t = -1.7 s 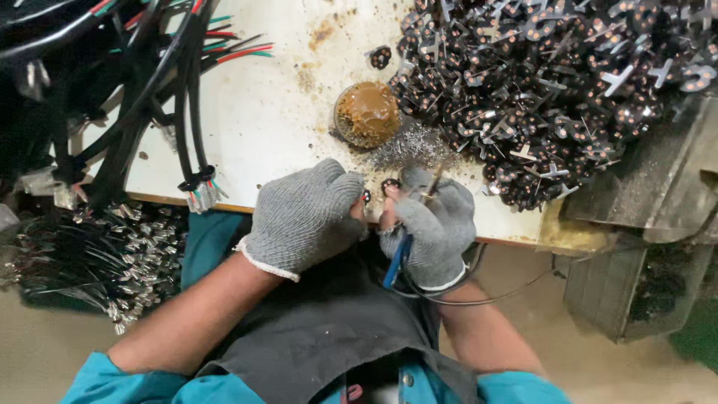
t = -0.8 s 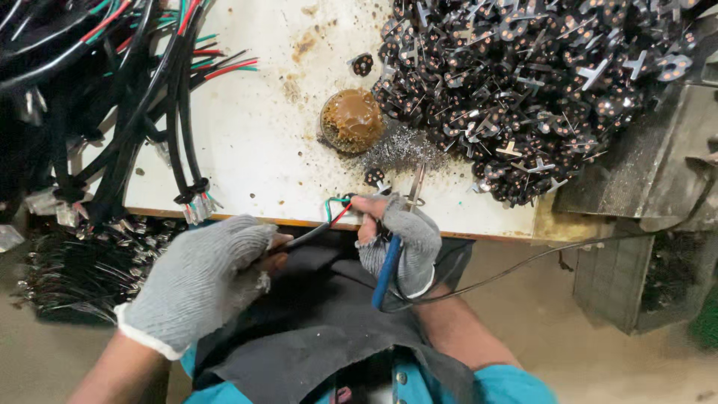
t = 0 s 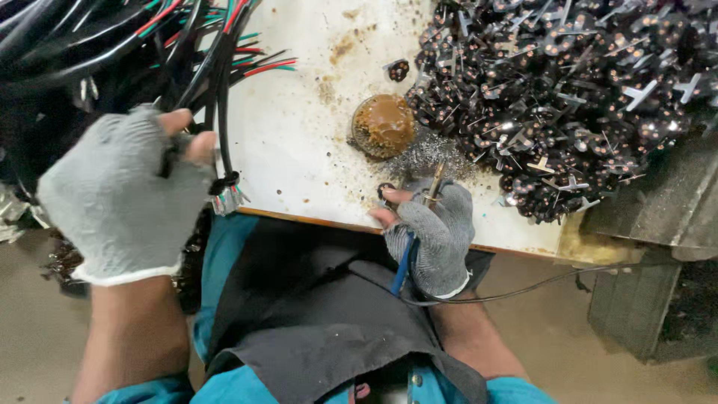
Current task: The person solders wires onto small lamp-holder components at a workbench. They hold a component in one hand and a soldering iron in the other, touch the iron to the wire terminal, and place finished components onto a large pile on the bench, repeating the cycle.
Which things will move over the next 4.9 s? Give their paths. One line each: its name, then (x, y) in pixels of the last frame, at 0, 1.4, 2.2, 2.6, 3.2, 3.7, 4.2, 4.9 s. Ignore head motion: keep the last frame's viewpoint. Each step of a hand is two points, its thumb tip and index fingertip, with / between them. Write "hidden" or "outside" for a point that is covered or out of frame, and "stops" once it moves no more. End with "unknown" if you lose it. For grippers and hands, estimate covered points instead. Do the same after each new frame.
blue-handled soldering iron: (413, 236) (445, 269) (445, 269) (455, 266) (451, 235) (427, 231) (414, 237) (428, 271)
black cable with colored wires: (171, 151) (335, 246) (334, 261) (338, 254) (309, 169) (313, 140) (309, 200) (351, 208)
left hand: (206, 161)/(179, 142) (351, 253)/(352, 242) (360, 277)/(353, 264) (368, 270)/(356, 257) (346, 169)/(330, 164) (349, 143)/(335, 138) (338, 203)/(323, 198) (361, 220)/(351, 206)
right hand: (375, 209)/(396, 212) (383, 250)/(382, 237) (381, 261)/(390, 248) (385, 261)/(396, 252) (408, 200)/(418, 198) (399, 203)/(401, 194) (376, 215)/(392, 219) (396, 271)/(407, 234)

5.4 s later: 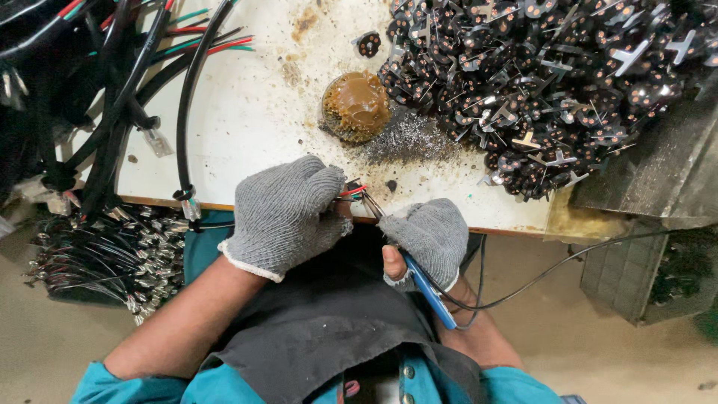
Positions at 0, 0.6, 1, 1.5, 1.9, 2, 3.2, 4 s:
blue-handled soldering iron: (408, 260) (402, 266) (412, 259) (402, 270) (402, 270) (414, 262) (429, 214) (422, 223)
black cable with colored wires: (335, 200) (341, 198) (339, 199) (339, 199) (338, 198) (340, 196) (341, 195) (335, 218)
left hand: (343, 214)/(329, 197) (355, 215)/(330, 195) (349, 205)/(331, 195) (349, 210)/(333, 196) (350, 208)/(332, 196) (345, 200)/(333, 194) (345, 207)/(330, 194) (339, 228)/(337, 218)
right hand: (383, 244)/(385, 223) (379, 251)/(381, 235) (392, 247)/(391, 225) (384, 255)/(377, 236) (380, 250)/(378, 233) (388, 248)/(393, 234) (360, 203)/(378, 201) (368, 214)/(413, 193)

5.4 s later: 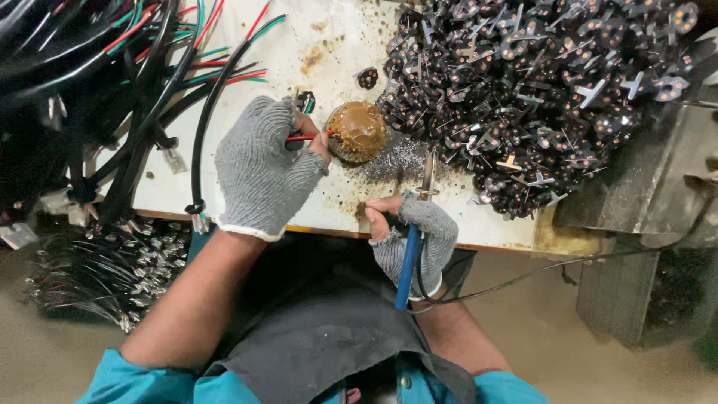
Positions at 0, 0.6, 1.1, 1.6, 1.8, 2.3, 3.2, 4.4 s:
blue-handled soldering iron: (415, 232) (413, 251) (388, 240) (392, 230) (393, 231) (395, 234) (402, 269) (404, 274)
black cable with colored wires: (292, 141) (324, 240) (330, 215) stops
round black lamp-holder component: (305, 102) (367, 224) (350, 210) (348, 202) stops
left hand: (328, 139)/(307, 140) (349, 259)/(342, 251) (336, 224)/(327, 213) (340, 220)/(331, 208) (343, 214)/(332, 204) (347, 209)/(336, 201) stops
right hand: (369, 210)/(386, 209) (357, 225)/(373, 214) (344, 222)/(358, 214) (346, 221)/(362, 196) (346, 222)/(359, 197) (356, 225)/(366, 196) (375, 252)/(381, 230) (379, 257)/(380, 235)

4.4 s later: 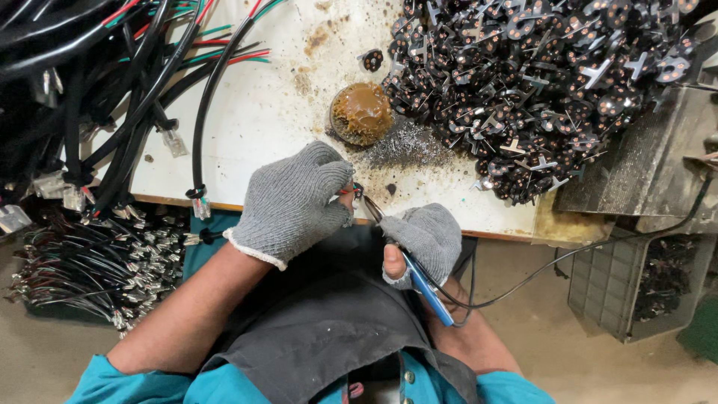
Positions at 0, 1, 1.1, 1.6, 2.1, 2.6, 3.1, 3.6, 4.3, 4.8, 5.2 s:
blue-handled soldering iron: (408, 260) (400, 266) (402, 264) (413, 259) (412, 260) (427, 244) (540, 187) (553, 204) (444, 214) (443, 199) (426, 216)
round black lamp-holder component: hidden hidden hidden hidden hidden hidden (509, 155) (514, 155) (395, 190) (403, 179) (386, 195)
right hand: (383, 244)/(384, 222) (374, 247)/(375, 231) (378, 245)/(378, 226) (389, 240)/(395, 222) (386, 243)/(391, 227) (403, 247)/(412, 217) (497, 141)/(546, 150) (497, 158)/(554, 179) (394, 200)/(444, 185) (412, 178)/(434, 162) (389, 193)/(416, 180)

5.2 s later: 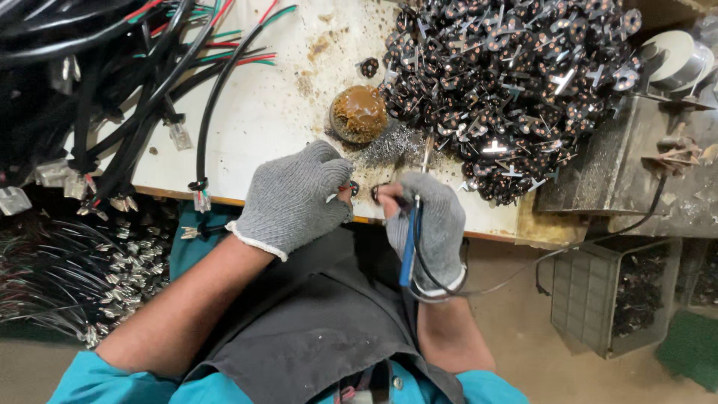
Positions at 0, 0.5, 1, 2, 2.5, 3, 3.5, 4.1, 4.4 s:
blue-handled soldering iron: (415, 213) (402, 222) (387, 224) (426, 213) (408, 216) (418, 211) (396, 203) (395, 209) (428, 214)
black cable with colored wires: (335, 194) (336, 195) (337, 196) (333, 198) (334, 205) (286, 221) hidden hidden hidden
black cable with colored wires: (212, 99) (212, 99) (212, 99) (212, 99) (212, 99) (212, 99) (213, 94) (214, 86) (239, 162)
round black lamp-holder component: (352, 189) (353, 189) (354, 189) (358, 195) (360, 201) (369, 200) hidden hidden hidden
left hand: (346, 193)/(341, 178) (346, 194)/(343, 178) (348, 195)/(345, 179) (349, 203)/(341, 192) (347, 207)/(342, 196) (300, 231)/(303, 188) unknown
right hand: (379, 194)/(405, 179) (375, 194)/(384, 188) (375, 201)/(371, 194) (361, 223)/(405, 186) (352, 219)/(365, 190) (363, 215)/(382, 187) (379, 177)/(384, 166) (342, 208)/(375, 187) (368, 210)/(403, 179)

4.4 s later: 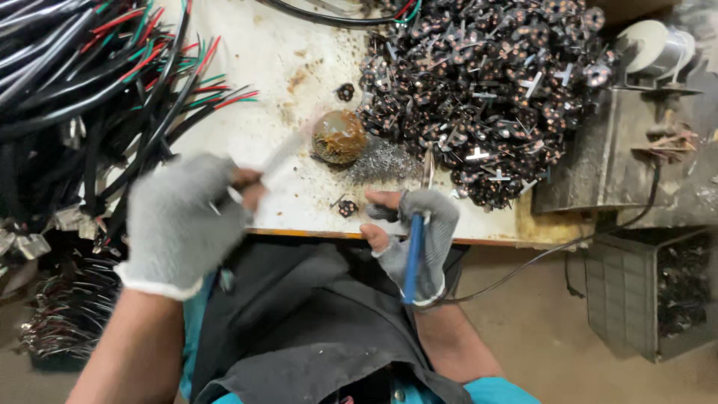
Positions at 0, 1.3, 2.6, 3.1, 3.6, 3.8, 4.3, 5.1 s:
blue-handled soldering iron: (417, 227) (410, 259) (392, 224) (384, 228) (405, 250) (398, 255) (391, 266) (386, 268)
black cable with colored wires: (233, 193) (309, 262) (288, 152) (280, 167) (320, 220) (320, 222) (326, 221) (329, 223)
left hand: (259, 197)/(252, 184) (334, 273)/(332, 260) (314, 152)/(296, 145) (308, 167)/(298, 165) (327, 226)/(327, 218) (327, 226)/(327, 219) (331, 226)/(325, 218) (333, 228)/(325, 218)
right hand: (358, 227)/(391, 194) (349, 262)/(371, 244) (351, 208)/(372, 201) (342, 220)/(357, 201) (376, 256)/(387, 221) (370, 253)/(381, 222) (365, 255)/(368, 235) (365, 257)/(366, 237)

